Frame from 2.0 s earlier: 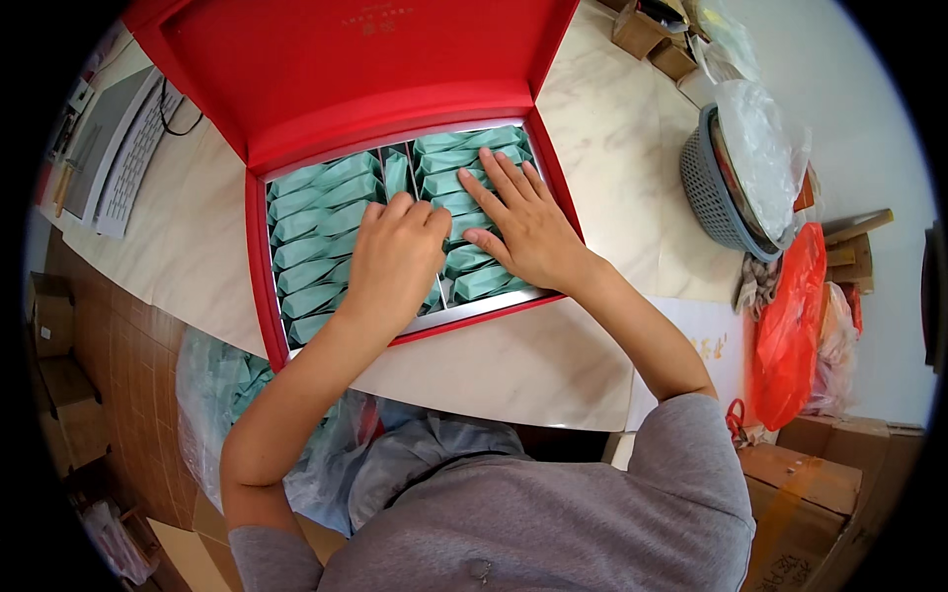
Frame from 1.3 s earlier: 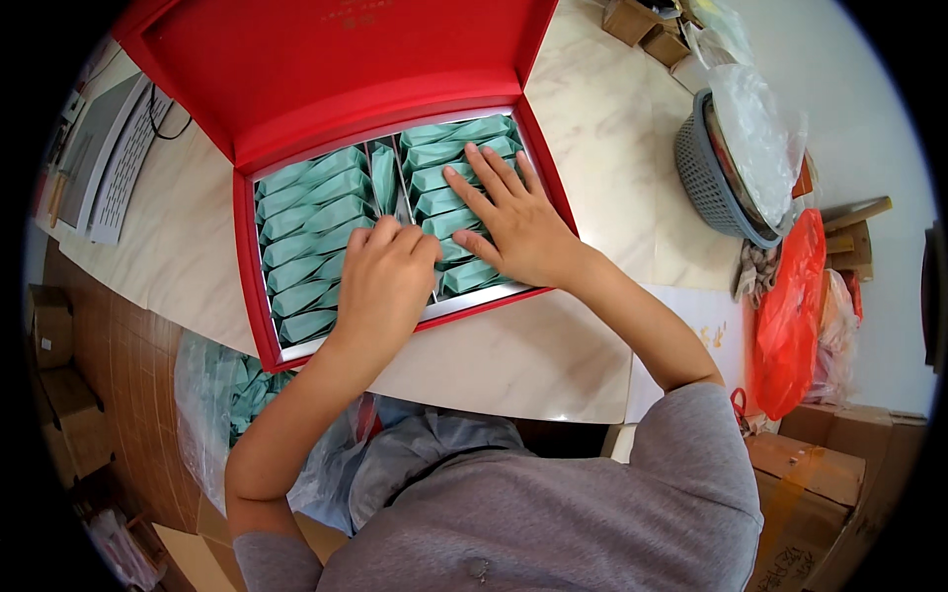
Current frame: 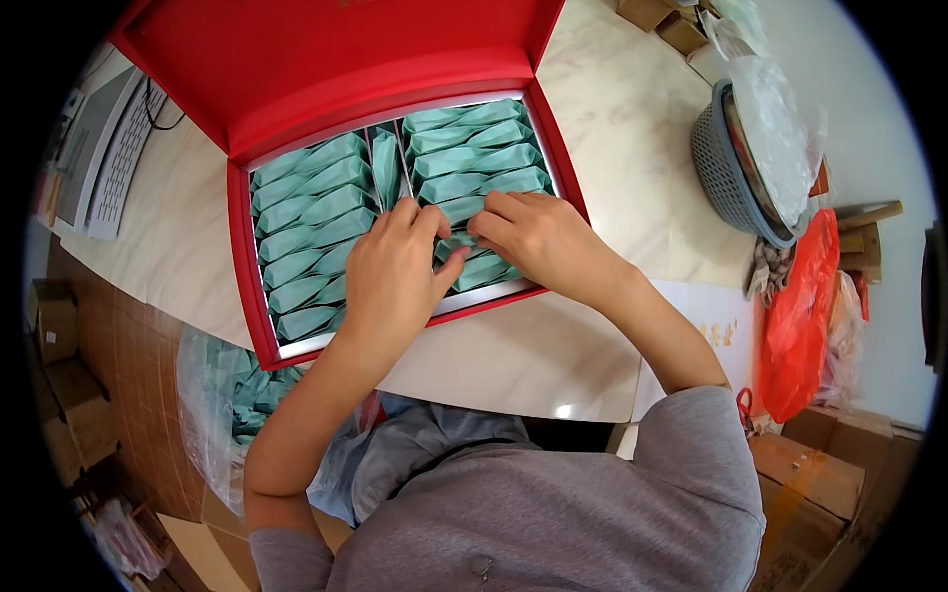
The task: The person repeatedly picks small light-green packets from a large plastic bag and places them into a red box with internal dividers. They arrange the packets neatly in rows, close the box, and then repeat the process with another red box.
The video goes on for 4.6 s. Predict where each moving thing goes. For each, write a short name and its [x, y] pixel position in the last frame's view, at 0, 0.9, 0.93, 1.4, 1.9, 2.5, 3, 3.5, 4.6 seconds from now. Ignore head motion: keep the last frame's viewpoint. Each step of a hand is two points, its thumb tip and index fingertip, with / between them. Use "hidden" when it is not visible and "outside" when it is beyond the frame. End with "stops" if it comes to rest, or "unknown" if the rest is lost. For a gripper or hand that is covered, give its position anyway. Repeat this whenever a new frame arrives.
red tea gift box: [394, 195] [394, 195] [394, 195] [394, 195] [394, 195] [394, 195] [394, 195] [374, 163] [248, 333]
translucent sheet with gold lettering: [702, 337] [702, 337] [702, 337] [703, 350] [694, 349] [436, 210] [399, 210] [399, 210] hidden
left hand: [454, 253]/[434, 239] [434, 264]/[429, 257] [437, 273]/[435, 265] [471, 295]/[487, 266] [465, 321]/[479, 294] [297, 286]/[260, 239] [257, 299]/[237, 253] [188, 328]/[167, 294] [249, 482]/[247, 442]
right hand: [491, 239]/[495, 232] [589, 188]/[579, 179] [613, 185]/[605, 176] [645, 311]/[680, 301] [709, 303]/[703, 316] [269, 185]/[296, 183] [592, 102]/[581, 111] outside [374, 164]/[339, 179]

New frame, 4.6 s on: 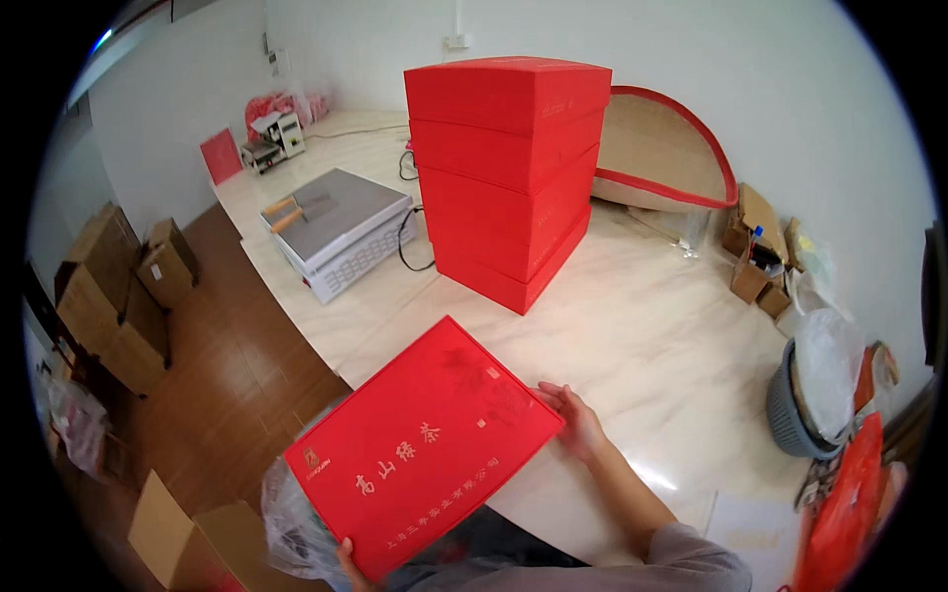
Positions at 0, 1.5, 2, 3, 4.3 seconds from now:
red tea gift box: [422, 447] [508, 49] [513, 40] stops
red tea gift box: hidden hidden hidden outside [367, 501]
thin clear plastic wrapper: hidden hidden hidden outside [363, 547]
left hand: [338, 537]/[348, 514] [479, 75]/[418, 76] outside outside [219, 511]/[252, 486]
right hand: [568, 384]/[540, 384] [551, 396]/[535, 398] [440, 417]/[434, 417] [382, 571]/[382, 569] [543, 588]/[461, 500]

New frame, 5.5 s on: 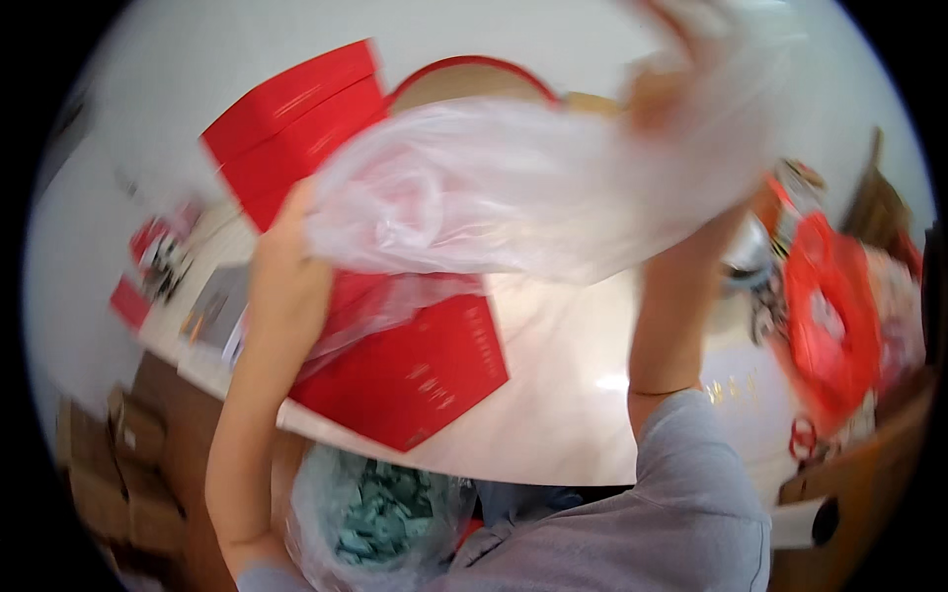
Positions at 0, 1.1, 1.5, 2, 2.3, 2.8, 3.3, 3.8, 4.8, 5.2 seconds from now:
red tea gift box: [407, 348] [407, 348] [399, 314] [465, 341] [493, 366] [487, 358] [457, 347] [461, 346] [462, 331] [462, 331]
thin clear plastic wrapper: [533, 185] [704, 207] [693, 212] [693, 212] [693, 212] [693, 212] [693, 212] [693, 212] hidden hidden
left hand: [332, 246]/[338, 177] [420, 469]/[428, 466] [395, 473]/[398, 462] [487, 487]/[441, 456] [483, 477]/[417, 444] [427, 426]/[371, 399] [340, 267]/[347, 265] [348, 318]/[351, 310] [287, 562]/[282, 566] [317, 584]/[299, 587]
right hand: [622, 68]/[605, 34] [726, 250]/[726, 247] [516, 240]/[492, 159] [546, 243]/[556, 229] [617, 334]/[627, 323] [636, 299]/[633, 296] [514, 341]/[502, 308] [475, 397]/[467, 357] [308, 466]/[312, 456] [383, 440]/[372, 417]

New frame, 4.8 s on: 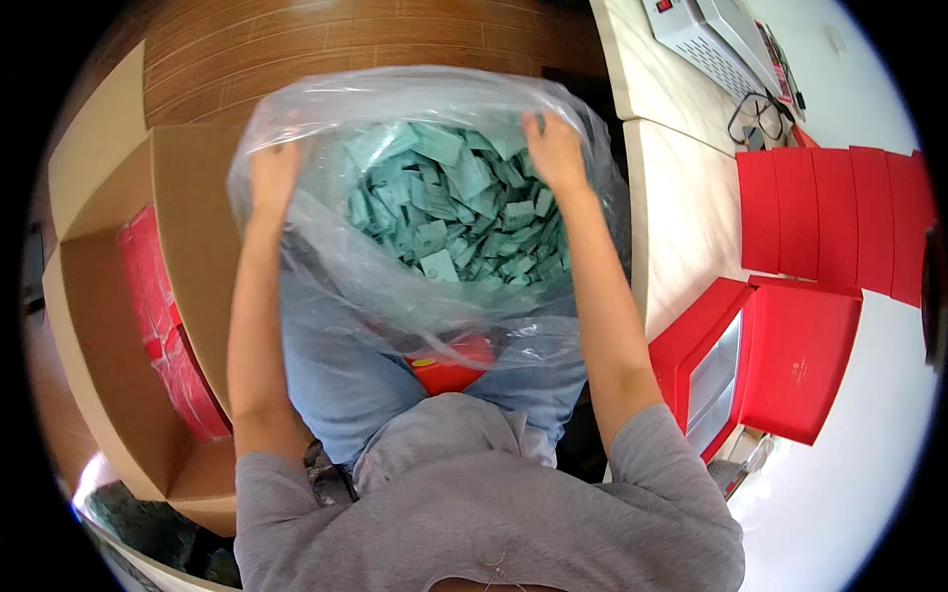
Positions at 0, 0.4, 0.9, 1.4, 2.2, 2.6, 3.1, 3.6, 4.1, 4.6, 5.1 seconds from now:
large clear plastic bag of green packets: [437, 215] [428, 215] [392, 217] [430, 242] [414, 222] stops
bunch of light-green packets: hidden hidden hidden hidden hidden [484, 265] [395, 305] [357, 297] [397, 344] [375, 344] [381, 355]
left hand: [293, 118]/[274, 104] [263, 161]/[239, 136] [242, 208]/[213, 182] [402, 294]/[395, 266] [455, 332]/[462, 323] [419, 291]/[420, 275] [384, 288]/[397, 261] [347, 279]/[361, 264] [375, 311]/[390, 294] [392, 324]/[354, 297] [392, 332]/[373, 313]
right hand: [524, 121]/[532, 118] [574, 225]/[610, 213] [512, 246]/[501, 258] [580, 249]/[607, 237] [484, 267]/[506, 223] [485, 284]/[502, 244] [429, 340]/[444, 282] [460, 346]/[442, 314] [431, 367]/[408, 326] [428, 340]/[429, 297] [428, 313]/[431, 281]

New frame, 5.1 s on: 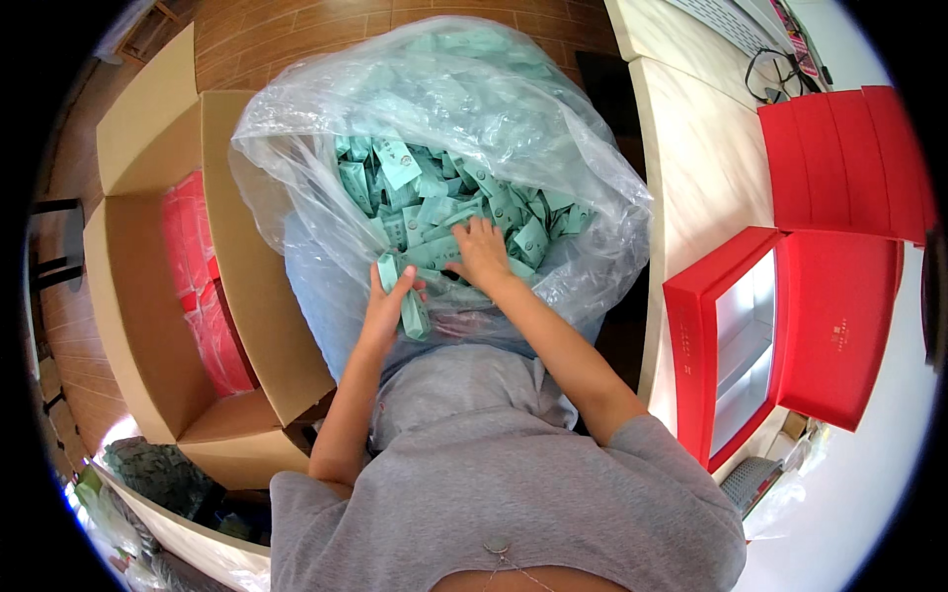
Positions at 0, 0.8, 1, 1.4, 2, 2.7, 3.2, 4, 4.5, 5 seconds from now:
bunch of light-green packets: [401, 295] [421, 285] [409, 274] [404, 268] [465, 254] [762, 286] [754, 300] stops
bunch of light-green packets: hidden hidden hidden hidden hidden hidden hidden hidden [438, 258] [399, 262]
left hand: [412, 268]/[397, 254] [416, 260]/[433, 261] [403, 249]/[423, 251] [397, 242]/[415, 240] [474, 254]/[444, 195] [578, 312]/[587, 264] [543, 298]/[553, 276] [427, 269]/[435, 257] [427, 229]/[458, 239] [376, 246]/[411, 235]
right hand: [455, 264]/[458, 232] [520, 235]/[531, 215] [529, 234]/[532, 219] [524, 255]/[522, 233] [494, 244]/[469, 244] [750, 301]/[781, 305] [759, 330]/[787, 327] [503, 260]/[509, 248] [463, 307]/[434, 290] [488, 262]/[477, 250]

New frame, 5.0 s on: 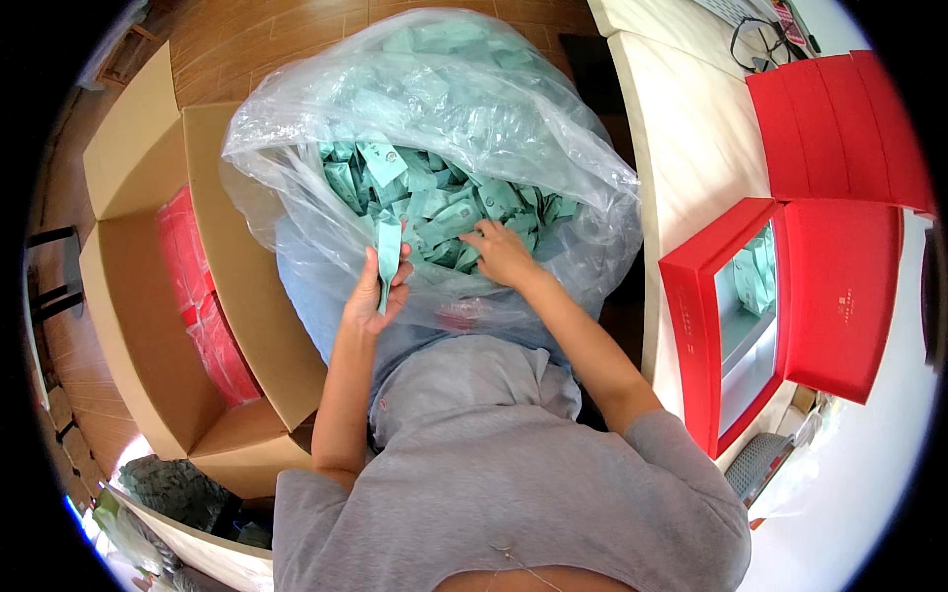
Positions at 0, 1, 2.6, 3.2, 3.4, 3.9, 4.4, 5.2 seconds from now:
bunch of light-green packets: [390, 258] [394, 258] [352, 257] [357, 248] [361, 247] [377, 267] [375, 257] [389, 257]
left hand: [365, 244]/[400, 230] [395, 231]/[389, 226] [344, 238]/[313, 246] [347, 223]/[343, 231] [366, 227]/[364, 233] [374, 241]/[372, 242] [348, 237]/[384, 230] [392, 245]/[398, 231]
right hand: [482, 251]/[470, 240] [421, 273]/[427, 240] [415, 260]/[433, 275] [408, 276]/[399, 244] [408, 281]/[397, 257] [461, 235]/[449, 227] [419, 238]/[397, 230] [432, 200]/[422, 208]

